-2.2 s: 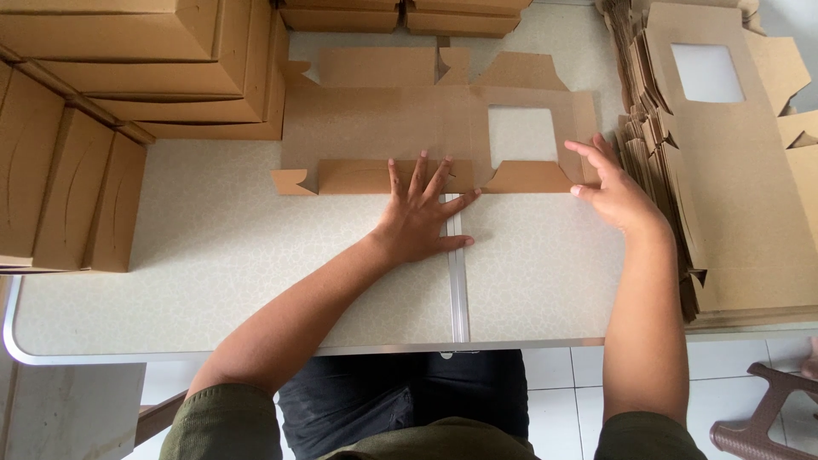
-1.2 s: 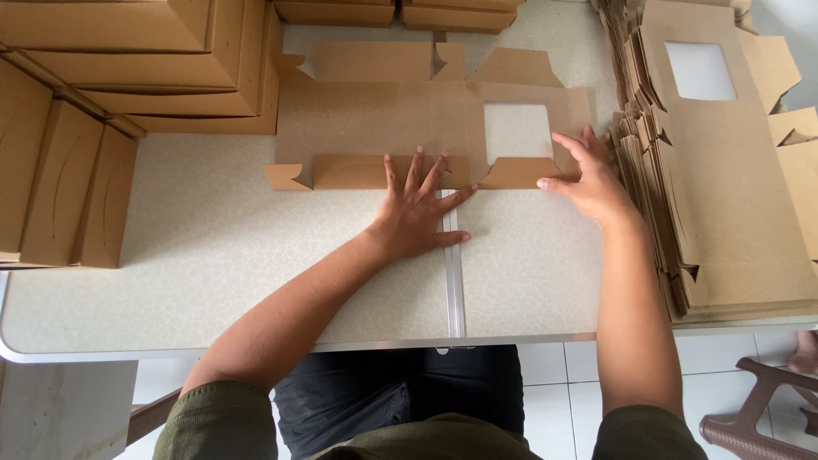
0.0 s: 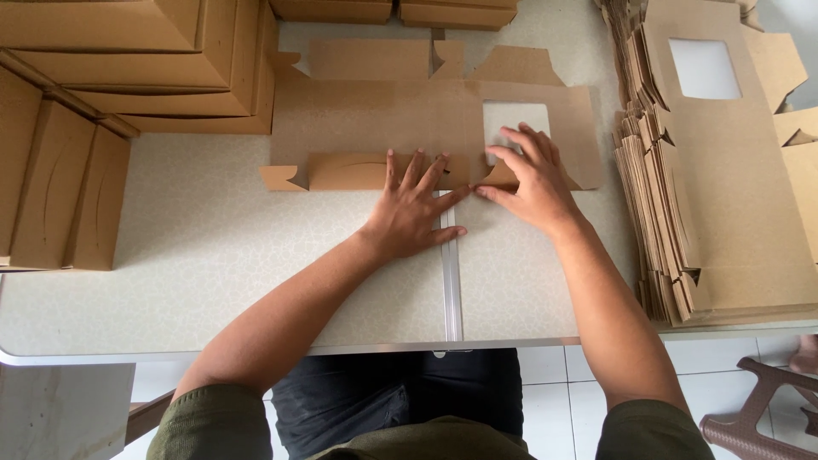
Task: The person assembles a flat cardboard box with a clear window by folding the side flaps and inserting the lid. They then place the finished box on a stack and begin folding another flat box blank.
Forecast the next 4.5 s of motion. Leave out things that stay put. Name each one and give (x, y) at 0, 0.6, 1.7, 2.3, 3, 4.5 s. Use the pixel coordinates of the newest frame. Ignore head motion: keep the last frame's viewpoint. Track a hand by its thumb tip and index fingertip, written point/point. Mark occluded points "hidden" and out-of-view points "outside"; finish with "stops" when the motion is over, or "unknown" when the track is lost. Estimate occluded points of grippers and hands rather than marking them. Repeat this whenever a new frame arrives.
brown cardboard box blank with clear window: (431, 120) (435, 123) (438, 178) (434, 174) (433, 177) (441, 186)
left hand: (467, 230)/(468, 190) (427, 183)/(411, 185) (357, 154)/(340, 96) (352, 156)/(351, 133) (367, 178)/(362, 156) (372, 197)/(328, 170)
right hand: (478, 193)/(490, 150) (516, 177)/(499, 162) (450, 154)/(441, 127) (418, 161)/(384, 122) (393, 157)/(372, 149) (427, 148)/(417, 136)

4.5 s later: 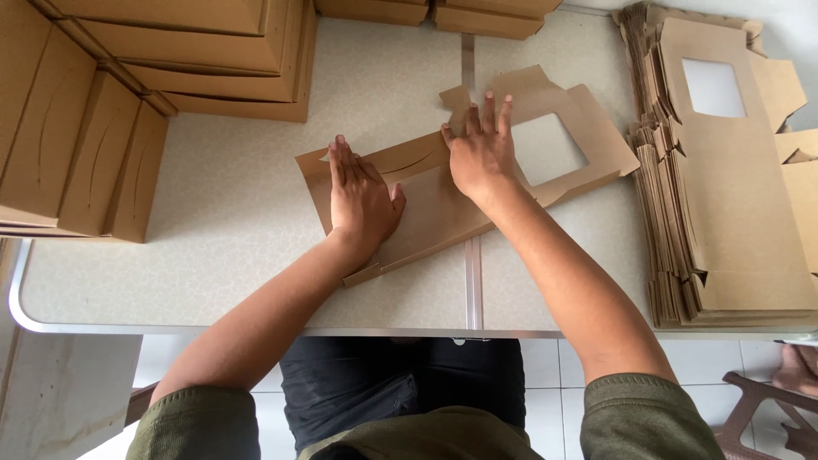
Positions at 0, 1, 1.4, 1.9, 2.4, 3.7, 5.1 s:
left hand: (398, 189)/(357, 160) (400, 191)/(365, 158) (397, 189)/(367, 154) (400, 179)/(380, 136) (397, 165)/(383, 128) (395, 168)/(389, 133) (399, 170)/(393, 135)
right hand: (455, 145)/(444, 133) (391, 176)/(391, 174) (427, 177)/(403, 161) (471, 184)/(467, 93) (473, 165)/(481, 130) (475, 168)/(492, 138) (472, 180)/(444, 149)

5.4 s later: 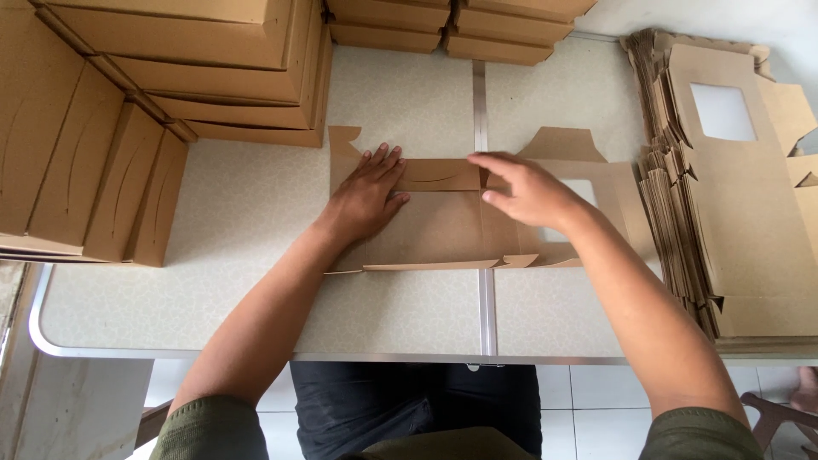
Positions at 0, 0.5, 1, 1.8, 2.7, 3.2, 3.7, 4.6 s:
brown cardboard box blank with clear window: (483, 213) (475, 206) (473, 205) (474, 212) (471, 216) (472, 219) (470, 224) (467, 224)
left hand: (409, 195)/(405, 162) (398, 192)/(403, 149) (367, 165)/(383, 148) (367, 170)/(384, 153) (393, 183)/(395, 161) (479, 229)/(495, 212) (494, 226)/(512, 194) (494, 224)/(515, 192)
right hand: (486, 197)/(472, 159) (543, 196)/(549, 151) (544, 207)/(544, 149) (552, 181)/(537, 170) (528, 200)/(509, 168) (535, 202)/(517, 170) (546, 195)/(523, 170) (596, 189)/(581, 162)

